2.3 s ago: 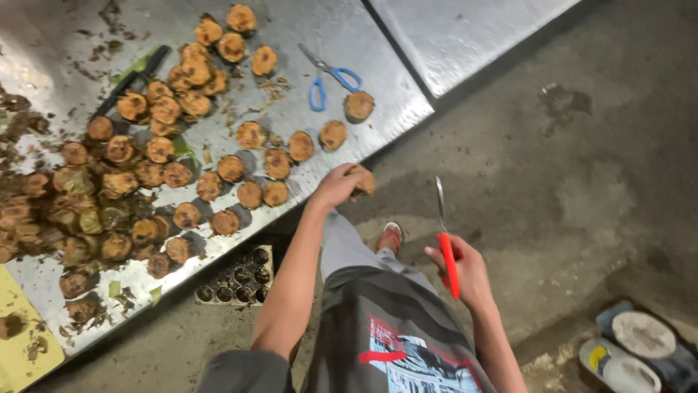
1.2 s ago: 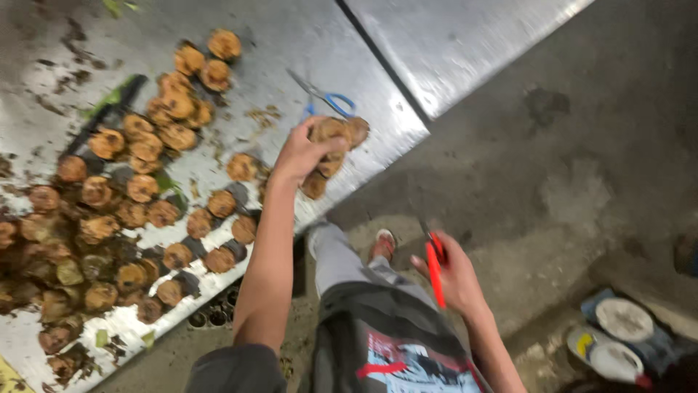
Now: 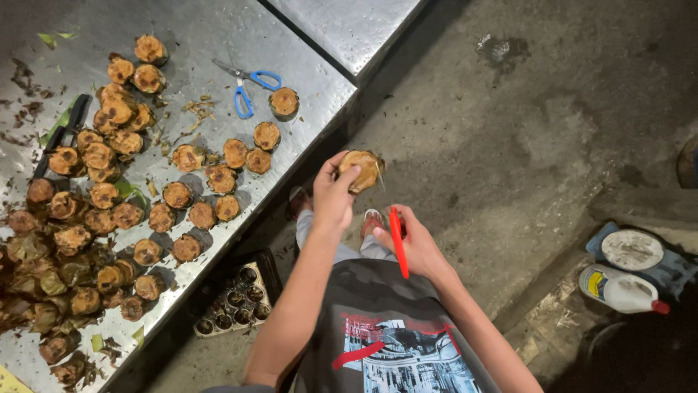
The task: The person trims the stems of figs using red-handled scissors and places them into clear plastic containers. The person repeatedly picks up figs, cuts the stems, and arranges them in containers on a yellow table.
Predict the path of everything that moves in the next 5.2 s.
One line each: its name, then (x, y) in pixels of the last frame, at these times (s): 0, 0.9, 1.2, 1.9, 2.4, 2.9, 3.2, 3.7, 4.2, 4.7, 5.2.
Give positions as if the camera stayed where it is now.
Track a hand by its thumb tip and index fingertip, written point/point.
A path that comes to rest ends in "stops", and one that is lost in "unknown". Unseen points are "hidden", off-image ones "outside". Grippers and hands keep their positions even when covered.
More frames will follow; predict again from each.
red-handled scissors: (396, 227) (393, 215) (384, 212) (375, 203) (383, 200) (361, 196) (364, 198) (385, 206) (392, 212) (386, 212) (393, 201)
round brown leaf-wrapped piece: (361, 170) (352, 173) (339, 181) (262, 184) (247, 184) stops
round brown leaf-wrapped piece: (118, 108) (118, 108) (118, 108) (118, 108) (119, 110) (206, 119) (313, 148) (350, 168) (352, 190) (341, 200) (240, 126)
left hand: (356, 169)/(349, 155) (352, 174)/(346, 158) (341, 181)/(342, 164) (266, 185)/(259, 174) (130, 113)/(106, 121) (216, 127)/(210, 104) (332, 176)/(307, 128) (366, 191)/(343, 148) (329, 165)/(358, 172) (342, 176)/(352, 184) (247, 130)/(238, 119)
right hand: (377, 234)/(389, 211) (376, 227)/(386, 212) (369, 227)/(379, 211) (361, 216)/(366, 205) (366, 205)/(374, 201) (344, 210)/(355, 187) (349, 213)/(357, 189) (374, 217)/(378, 210) (379, 230)/(391, 190) (373, 231)/(384, 208) (376, 212)/(385, 205)

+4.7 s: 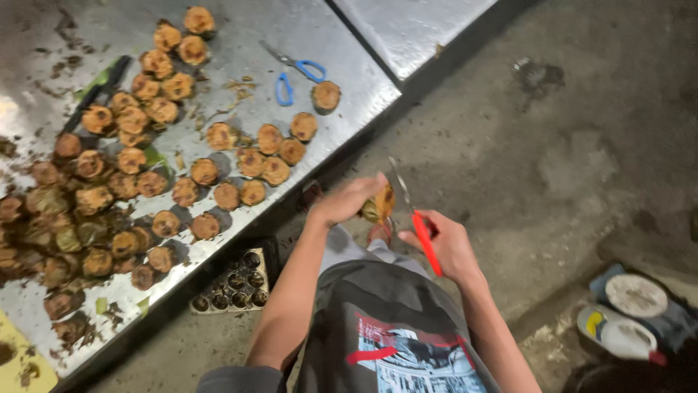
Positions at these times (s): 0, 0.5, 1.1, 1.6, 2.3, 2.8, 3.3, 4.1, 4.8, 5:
red-handled scissors: (418, 221) (423, 210) (410, 193) (409, 209) (437, 223) (438, 229) (435, 232) (405, 209) (396, 198) (403, 198)
round brown leaf-wrapped piece: (377, 202) (277, 110) (271, 110) stops
round brown leaf-wrapped piece: (193, 49) (193, 49) (213, 48) (355, 127) (422, 183) (404, 195) (373, 205) (250, 159) stops
round brown leaf-wrapped piece: (199, 21) (199, 21) (199, 21) (199, 21) (199, 21) (199, 21) (199, 21) (199, 21) (292, 69) (361, 123)
left hand: (380, 177)/(384, 186) (281, 116)/(274, 103) (226, 57)/(208, 56) (357, 164)/(355, 109) (418, 198)/(416, 154) (382, 161)/(402, 178) (369, 178)/(378, 190) (198, 45)/(195, 57) (306, 100)/(292, 61) (374, 153)/(357, 105)
right hand: (403, 237)/(415, 216) (404, 218)/(413, 212) (391, 200)/(402, 195) (391, 224)/(407, 194) (424, 235)/(426, 222) (423, 247)/(434, 225) (419, 248)/(430, 224) (389, 220)/(403, 208) (376, 207)/(393, 184) (385, 205)/(399, 183)

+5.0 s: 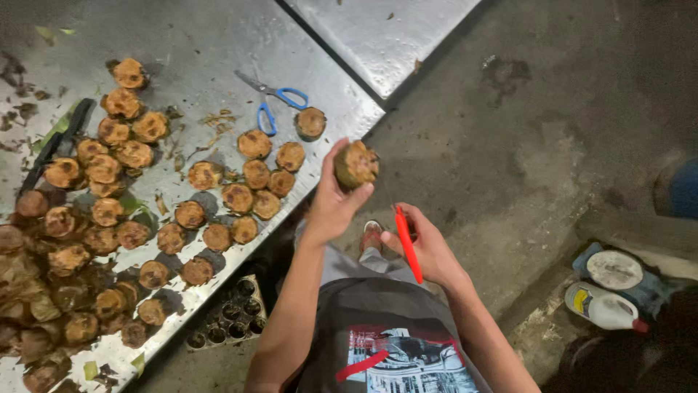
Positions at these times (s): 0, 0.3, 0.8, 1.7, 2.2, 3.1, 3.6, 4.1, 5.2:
red-handled scissors: (402, 227) (421, 232) (449, 250) (424, 238) (418, 231) (418, 235) (443, 252) (426, 252) (389, 221)
round brown leaf-wrapped piece: (357, 165) (395, 196) (408, 215) (301, 191) (268, 158) stops
round brown leaf-wrapped piece: (122, 104) (122, 104) (122, 104) (122, 104) (122, 104) (354, 193) (401, 219) (350, 218) (226, 156)
round brown leaf-wrapped piece: (129, 73) (129, 73) (129, 73) (129, 73) (129, 73) (129, 73) (129, 73) (129, 73) (198, 65)
left hand: (370, 188)/(348, 142) (407, 215)/(388, 171) (384, 195)/(401, 192) (311, 193)/(298, 174) (151, 113)/(124, 118) (336, 181)/(360, 166) (387, 192)/(403, 188) (359, 209)/(353, 201) (203, 69)/(182, 60)
right hand: (386, 237)/(395, 211) (408, 251)/(408, 241) (431, 261)/(442, 225) (410, 258)/(413, 241) (402, 245)/(410, 232) (402, 252)/(414, 218) (428, 271)/(430, 248) (417, 268)/(420, 254) (373, 232)/(385, 216)

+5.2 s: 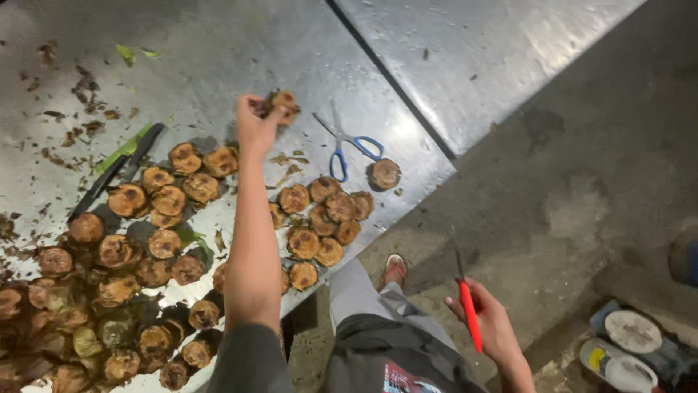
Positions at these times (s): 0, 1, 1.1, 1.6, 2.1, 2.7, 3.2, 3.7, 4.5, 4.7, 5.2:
red-handled scissors: (465, 290) (537, 353) (530, 350) (525, 335) (513, 329) (502, 320) (482, 282) (483, 286) (548, 346) (548, 341) (549, 339)
round brown leaf-wrapped piece: (284, 107) (510, 303) (509, 300) (504, 297) (488, 289) (343, 269) (270, 215) stops
round brown leaf-wrapped piece: (168, 200) (168, 200) (168, 200) (168, 200) (168, 200) (168, 200) (169, 202) (225, 195) (558, 304) (574, 319) (548, 309)
left hand: (282, 108)/(263, 98) (506, 307)/(488, 267) (505, 303)/(483, 267) (479, 273)/(494, 277) (471, 268)/(474, 270) (356, 258)/(343, 249) (187, 203)/(176, 215) (225, 193)/(209, 193) (551, 322)/(546, 267) (565, 333)/(563, 277) (535, 306)/(538, 277)
right hand: (449, 302)/(458, 283) (520, 362)/(519, 331) (514, 360)/(523, 324) (511, 347)/(514, 309) (501, 346)/(496, 324) (491, 336)/(486, 318) (469, 291)/(465, 280) (472, 299)/(469, 283) (533, 356)/(542, 322) (535, 354)/(538, 318) (539, 354)/(533, 327)

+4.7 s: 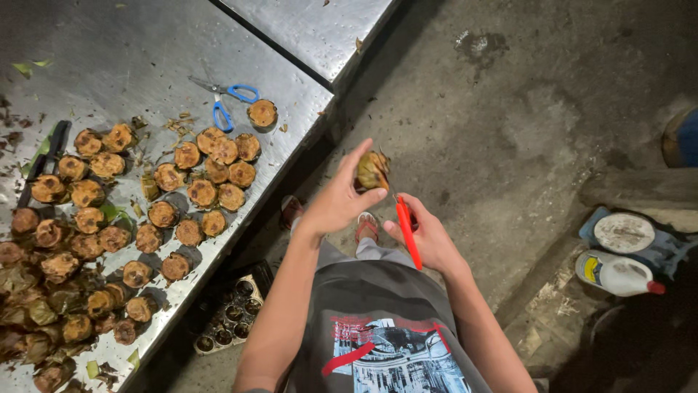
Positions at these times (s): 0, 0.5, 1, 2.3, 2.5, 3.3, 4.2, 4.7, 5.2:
red-handled scissors: (402, 214) (392, 208) (396, 208) (357, 187) (350, 185) (353, 204) (382, 208) (373, 211) (378, 211)
round brown leaf-wrapped piece: (373, 170) (361, 172) (351, 176) (201, 189) stops
round brown leaf-wrapped piece: (72, 168) (72, 168) (72, 168) (58, 186) (63, 181) (301, 167) (327, 181) (335, 187) (200, 167)
left hand: (384, 192)/(370, 140) (354, 174)/(361, 151) (329, 157)/(359, 163) (65, 182)/(44, 202) (73, 177)/(53, 180) (318, 189)/(284, 136) (293, 160)/(332, 157) (307, 153)/(329, 174) (200, 162)/(191, 154)
right hand: (385, 226)/(396, 198) (379, 222)/(382, 204) (382, 226)/(387, 213) (341, 200)/(352, 191) (335, 199)/(346, 191) (338, 228)/(346, 191) (367, 230)/(375, 200) (357, 235)/(364, 201) (365, 228)/(376, 206)

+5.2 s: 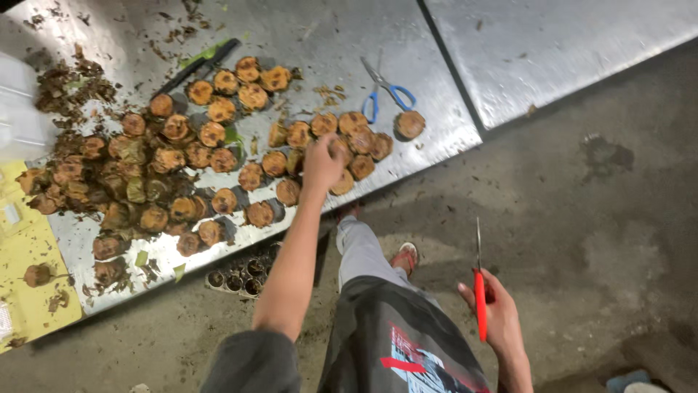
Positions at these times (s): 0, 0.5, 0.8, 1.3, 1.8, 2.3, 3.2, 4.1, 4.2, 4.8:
red-handled scissors: (479, 278) (470, 258) (465, 258) (478, 257) (491, 279) (500, 288) (455, 270) (445, 230) (450, 233) (476, 271)
round brown leaf-wrapped piece: (337, 150) (323, 122) stops
round brown leaf-wrapped piece: (248, 69) (248, 69) (257, 71) (376, 145) (483, 233) (477, 239) (418, 238) (302, 106) stops
round brown leaf-wrapped piece: (275, 77) (275, 77) (275, 77) (275, 77) (275, 77) (275, 77) (275, 77) (290, 86) (294, 90) (389, 152)
left hand: (341, 146)/(335, 134) (241, 70)/(224, 64) (263, 77)/(250, 64) (365, 143)/(370, 120) (493, 258)/(484, 210) (473, 255)/(472, 219) (415, 209)/(413, 209) (298, 95)/(287, 70) (299, 98)/(290, 79) (378, 163)/(387, 141)
right hand: (460, 287)/(475, 271) (452, 264)/(465, 256) (446, 264)/(467, 251) (459, 271)/(476, 249) (474, 286)/(480, 265) (483, 297)/(486, 278) (440, 287)/(452, 267) (425, 236)/(435, 230) (431, 238)/(440, 233) (457, 276)/(473, 253)

